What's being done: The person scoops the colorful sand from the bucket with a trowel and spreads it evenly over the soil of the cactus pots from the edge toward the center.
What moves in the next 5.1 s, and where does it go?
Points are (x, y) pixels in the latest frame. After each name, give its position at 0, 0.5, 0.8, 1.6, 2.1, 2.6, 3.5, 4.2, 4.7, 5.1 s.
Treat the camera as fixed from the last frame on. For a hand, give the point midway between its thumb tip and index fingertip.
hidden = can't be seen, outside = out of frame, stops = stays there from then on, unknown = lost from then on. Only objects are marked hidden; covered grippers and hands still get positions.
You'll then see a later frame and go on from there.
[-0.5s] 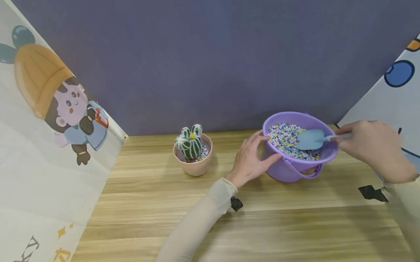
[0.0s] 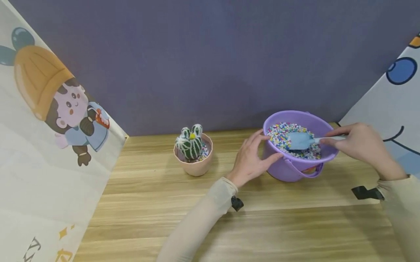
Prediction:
light blue plastic trowel: (308, 141) (314, 138) (317, 137) (307, 135) (299, 132) (286, 133) (258, 138) (243, 143) (236, 146) (231, 146)
left hand: (279, 147) (279, 146) (280, 146) (279, 146) (269, 145) (259, 148) (236, 154) (215, 160) (196, 166) (180, 158)
right hand: (327, 140) (338, 138) (341, 137) (333, 136) (323, 134) (308, 133) (278, 138) (260, 142) (252, 144) (245, 144)

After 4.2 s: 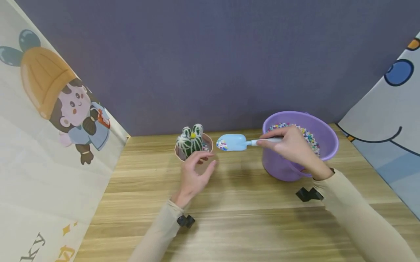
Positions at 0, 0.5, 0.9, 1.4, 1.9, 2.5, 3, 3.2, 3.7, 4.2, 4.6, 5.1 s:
light blue plastic trowel: (243, 143) (237, 145) (231, 146) (225, 147) (225, 147) (226, 146) (225, 147) (224, 149) (227, 145) (241, 141) (254, 137) (267, 135)
left hand: (216, 159) (196, 165) (181, 158) (185, 151) (186, 152) (189, 153) (191, 151) (191, 152) (193, 150) (188, 146) (200, 153) (218, 159)
right hand: (260, 142) (252, 144) (245, 144) (236, 144) (234, 143) (235, 143) (234, 143) (234, 144) (239, 141) (256, 139) (271, 136) (286, 135)

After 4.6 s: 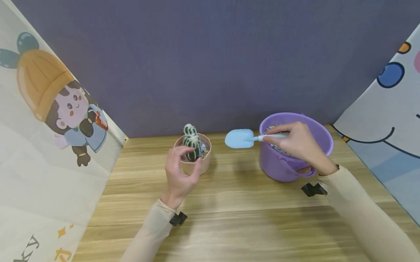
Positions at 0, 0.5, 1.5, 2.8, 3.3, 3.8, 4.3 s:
light blue plastic trowel: (251, 138) (263, 136) (294, 135) (313, 143) (320, 138) (302, 140) (305, 138)
left hand: (197, 154) (215, 160) (251, 156) (274, 146) stops
right hand: (267, 137) (281, 136) (315, 137) (333, 141) (341, 134) (321, 139) (327, 137)

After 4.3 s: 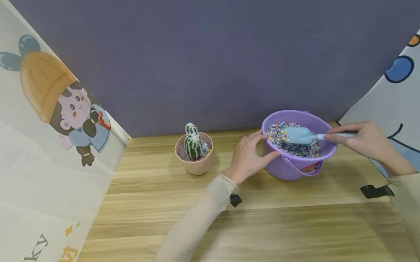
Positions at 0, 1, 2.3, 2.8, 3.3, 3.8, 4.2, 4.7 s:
light blue plastic trowel: (308, 136) (313, 131) (294, 134) (277, 138) (267, 143) (249, 135) (239, 137) (230, 138)
left hand: (277, 145) (277, 144) (249, 148) (231, 152) (212, 159) (187, 150) (183, 147) (185, 147)
right hand: (331, 135) (339, 132) (317, 135) (300, 139) (288, 144) (268, 134) (256, 135) (245, 134)

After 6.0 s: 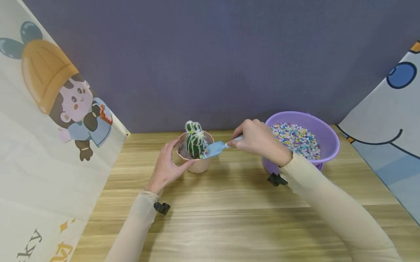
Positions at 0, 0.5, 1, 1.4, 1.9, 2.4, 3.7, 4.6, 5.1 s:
light blue plastic trowel: (222, 146) (223, 146) (222, 147) (222, 146) (223, 147) (224, 147) (267, 133) (297, 135) (304, 139)
left hand: (187, 150) (189, 149) (188, 148) (190, 148) (190, 149) (192, 150) (182, 140) (235, 154) (261, 151)
right hand: (231, 144) (232, 143) (231, 144) (232, 143) (233, 144) (235, 144) (286, 133) (319, 139) (327, 143)

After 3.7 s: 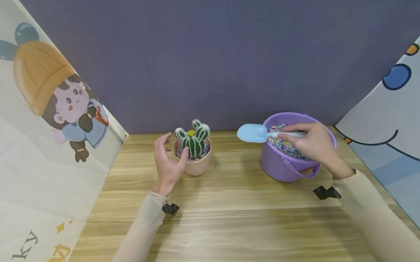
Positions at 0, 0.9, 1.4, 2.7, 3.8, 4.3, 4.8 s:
light blue plastic trowel: (264, 134) (295, 136) (301, 139) (305, 147) (307, 142) (312, 142) (308, 142)
left hand: (180, 141) (233, 155) (259, 152) (277, 147) (277, 147) (276, 147) (265, 154)
right hand: (284, 134) (316, 140) (324, 143) (324, 147) (331, 147) (337, 148) (332, 147)

